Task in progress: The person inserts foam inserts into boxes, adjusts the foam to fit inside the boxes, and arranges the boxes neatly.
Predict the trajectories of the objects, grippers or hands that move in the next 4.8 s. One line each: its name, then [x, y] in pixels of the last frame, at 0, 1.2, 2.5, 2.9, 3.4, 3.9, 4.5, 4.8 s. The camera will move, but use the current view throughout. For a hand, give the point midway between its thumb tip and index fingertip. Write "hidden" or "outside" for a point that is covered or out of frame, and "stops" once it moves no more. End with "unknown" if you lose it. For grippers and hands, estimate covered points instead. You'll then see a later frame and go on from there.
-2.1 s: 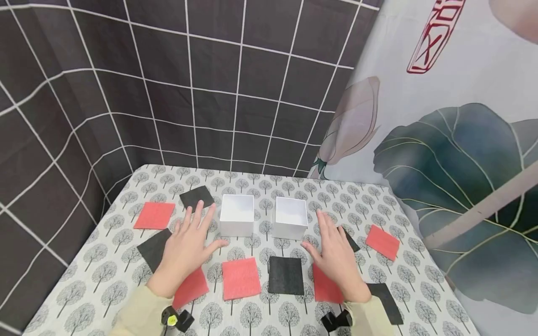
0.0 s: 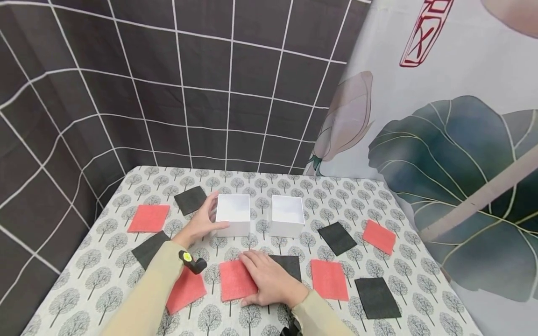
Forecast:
red foam square: [237, 279] [237, 278] [240, 261] [242, 247] [243, 226] [237, 216] [234, 208] [232, 206]
right hand: [242, 280] [243, 278] [245, 261] [248, 248] [250, 226] [243, 215] [240, 207] [239, 205]

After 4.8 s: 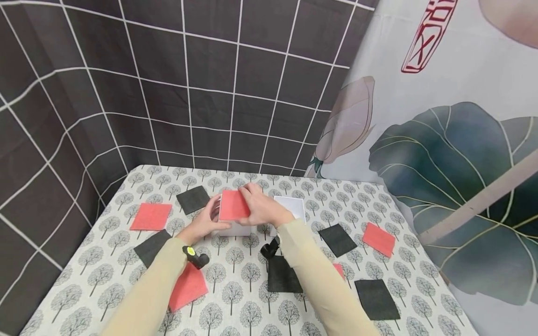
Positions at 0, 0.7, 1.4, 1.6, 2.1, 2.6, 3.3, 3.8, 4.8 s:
right hand: [241, 205] [239, 204] [239, 205] [232, 202] [230, 205] [225, 204] [225, 208] [230, 214] [244, 198]

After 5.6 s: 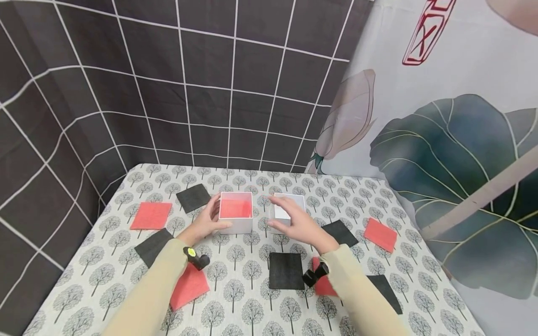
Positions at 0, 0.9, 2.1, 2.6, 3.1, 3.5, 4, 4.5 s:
red foam square: [324, 280] [324, 280] [325, 277] [326, 276] [327, 276] [326, 267] [317, 260] [304, 253]
right hand: [271, 211] [301, 236] [324, 273] [326, 277] [326, 277] [325, 267] [317, 260] [307, 250]

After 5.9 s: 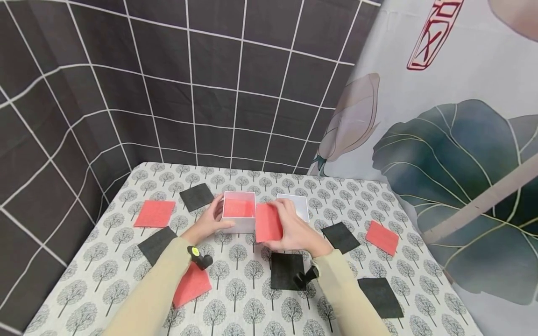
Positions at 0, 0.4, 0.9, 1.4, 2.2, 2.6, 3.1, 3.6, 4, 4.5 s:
red foam square: [268, 222] [259, 214] [248, 203] [241, 200] [235, 201] [235, 202] [236, 203] stops
right hand: [269, 223] [260, 215] [250, 204] [243, 200] [237, 200] [236, 201] [235, 203] [235, 207] [238, 202] [249, 203]

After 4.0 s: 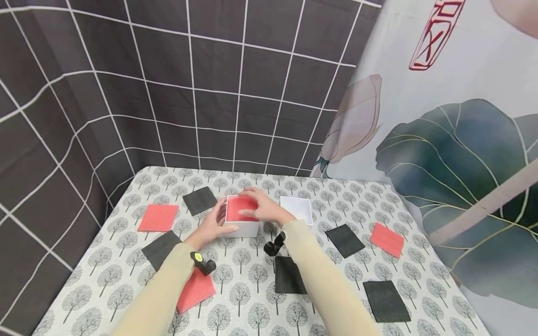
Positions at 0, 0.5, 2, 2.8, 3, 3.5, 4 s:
right hand: [240, 205] [252, 206] [253, 202] [270, 200] [278, 200] [300, 203] [322, 211]

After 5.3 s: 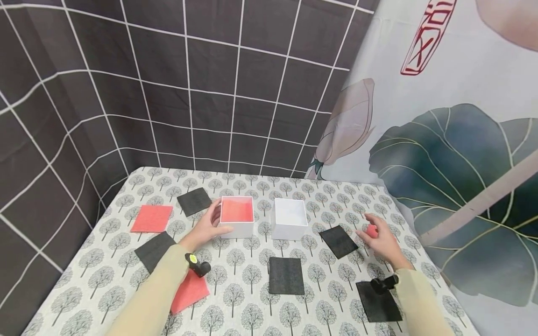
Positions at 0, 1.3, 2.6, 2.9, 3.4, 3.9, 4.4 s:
red foam square: [373, 232] [375, 237] [373, 242] [373, 243] [374, 243] [372, 239] [366, 235]
right hand: [366, 224] [379, 237] [380, 243] [379, 245] [382, 244] [377, 236] [371, 230]

